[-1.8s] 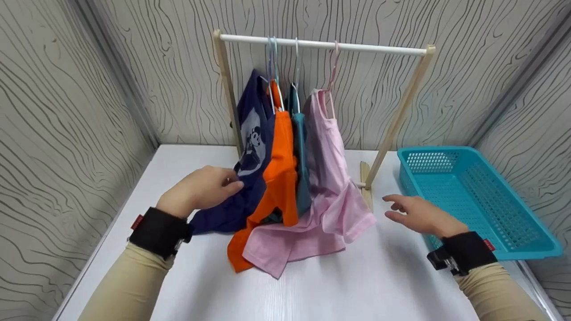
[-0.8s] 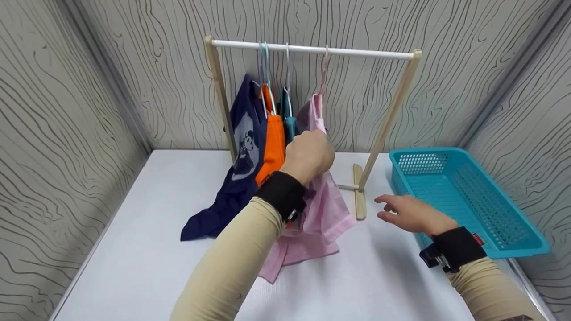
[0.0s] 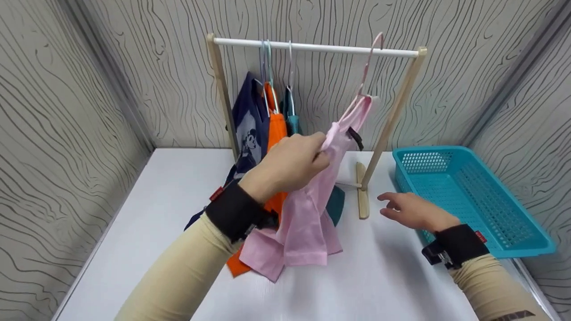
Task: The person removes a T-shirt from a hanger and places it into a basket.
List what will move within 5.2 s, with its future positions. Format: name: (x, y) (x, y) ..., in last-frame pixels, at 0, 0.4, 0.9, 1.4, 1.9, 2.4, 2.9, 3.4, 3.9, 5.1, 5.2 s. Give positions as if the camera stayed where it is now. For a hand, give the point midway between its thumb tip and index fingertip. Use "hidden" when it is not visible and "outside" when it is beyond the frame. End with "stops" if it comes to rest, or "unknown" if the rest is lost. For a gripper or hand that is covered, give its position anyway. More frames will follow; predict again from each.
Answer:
pink T-shirt: (310, 203) (312, 221) (312, 229) (318, 241) (318, 239) (315, 231) (313, 229) (310, 232) (313, 234) (349, 246) (350, 247)
pink hanger: (356, 102) (346, 152) (353, 174) (360, 189) (351, 196) (333, 197) (321, 192) (321, 195) (321, 201) (371, 171) (381, 167)
left hand: (332, 164) (310, 211) (304, 223) (358, 207) (350, 219) (333, 216) (321, 206) (322, 213) (320, 218) (382, 184) (390, 179)
right hand: (384, 214) (391, 184) (386, 192) (393, 202) (403, 195) (408, 202) (402, 210) (404, 218) (400, 222) (384, 244) (384, 245)

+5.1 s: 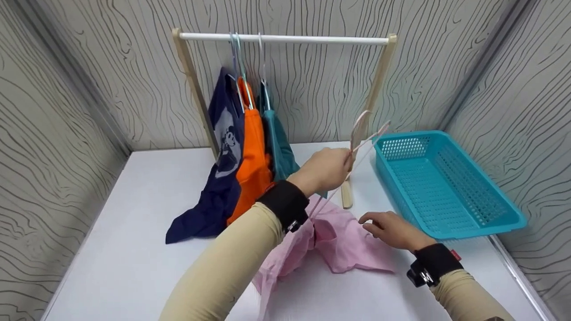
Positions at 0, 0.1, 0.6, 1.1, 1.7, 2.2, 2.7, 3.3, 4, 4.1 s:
pink T-shirt: (326, 239) (326, 240) (325, 237) (325, 237) (325, 237) (325, 237) (325, 237) (296, 249) (316, 249) (325, 245)
pink hanger: (350, 160) (359, 156) (386, 168) (349, 150) (312, 110) (338, 111) (343, 102) (335, 102) stops
left hand: (360, 173) (368, 168) (388, 179) (351, 156) (327, 100) (346, 102) (340, 136) (301, 226) (250, 264) (248, 263)
right hand: (368, 232) (368, 232) (377, 238) (362, 242) (367, 245) (368, 247) (348, 235) (303, 257) (345, 239) (355, 234)

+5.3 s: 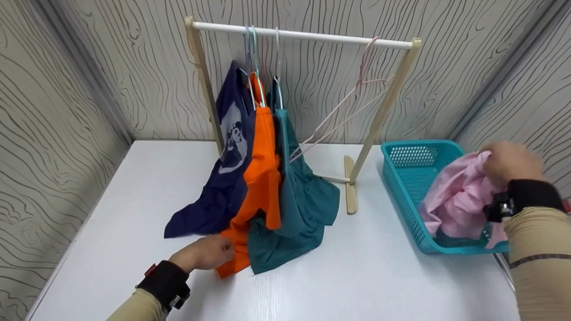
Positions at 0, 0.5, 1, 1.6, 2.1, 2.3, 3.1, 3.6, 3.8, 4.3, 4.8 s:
pink T-shirt: (461, 198) (429, 207) (443, 212) stops
teal T-shirt: (299, 205) (299, 205) (299, 205) (289, 208) (288, 203) (289, 203) (290, 189) (283, 221) (272, 234) (274, 239) (282, 241)
white hanger: (279, 89) (279, 89) (279, 89) (279, 90) (279, 91) (279, 91) (295, 72) (296, 127) (300, 156) (316, 189) (309, 200)
left hand: (238, 263) (242, 259) (290, 219) (302, 140) (289, 156) (291, 152) (290, 134) (266, 192) (256, 211) (256, 229) (298, 212)
right hand: (488, 168) (430, 201) (364, 210) (347, 230) (347, 233) (347, 234) (348, 236) (352, 233) (354, 217) (348, 206) (359, 222)

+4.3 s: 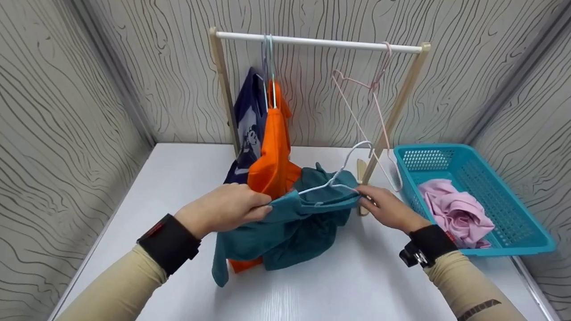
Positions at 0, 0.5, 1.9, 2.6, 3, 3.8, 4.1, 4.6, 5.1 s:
teal T-shirt: (290, 226) (297, 228) (297, 231) (310, 234) (315, 238) stops
white hanger: (329, 188) (322, 199) (325, 197) (351, 187) (373, 186) (313, 168) (321, 144) (339, 109) (351, 111)
left hand: (272, 223) (311, 209) (324, 206) (348, 195) (369, 191) (321, 168) (333, 134) (349, 98) (361, 115)
right hand: (360, 206) (371, 221) (380, 228) (369, 242) (371, 245) (379, 247) (378, 247) (382, 249) (377, 253)

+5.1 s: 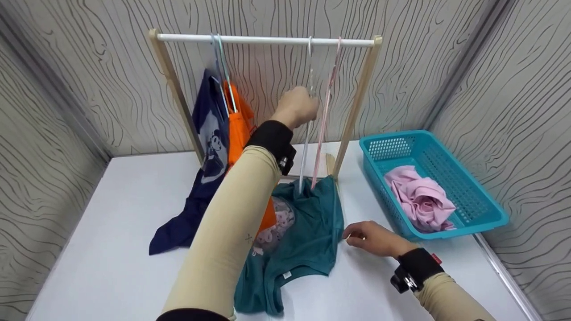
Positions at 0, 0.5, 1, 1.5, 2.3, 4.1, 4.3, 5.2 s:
teal T-shirt: (290, 243) (290, 243) (271, 254) (286, 255) (310, 259) (409, 191) (409, 199) (422, 195)
left hand: (321, 113) (299, 152) (269, 240) (255, 268) (249, 273) (242, 271) (242, 263) (253, 169)
right hand: (351, 247) (318, 238) (277, 244) (308, 252) (314, 264) (412, 178) (393, 179) (339, 230)

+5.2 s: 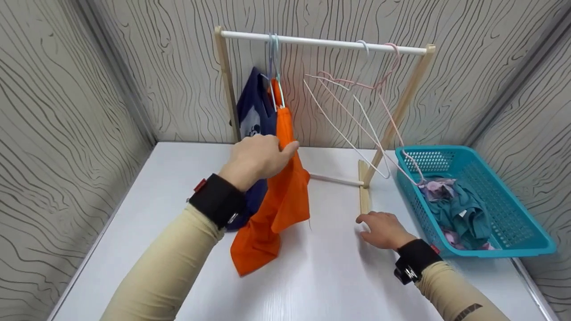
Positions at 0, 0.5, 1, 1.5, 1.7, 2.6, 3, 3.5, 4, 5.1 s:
orange T-shirt: (281, 194) (282, 190) (288, 192) (288, 179) (287, 173) (278, 214) (275, 227) (275, 235) (281, 235) (285, 230)
mint green hanger: (280, 90) (279, 91) (297, 89) (302, 76) (302, 69) (307, 158) (309, 192) (305, 205) (311, 203) (292, 205)
left hand: (292, 161) (292, 157) (305, 148) (300, 131) (293, 126) unknown
right hand: (366, 235) (364, 240) (361, 242) (361, 244) (360, 244) (354, 225) (340, 210) (342, 219) (345, 216) (380, 216)

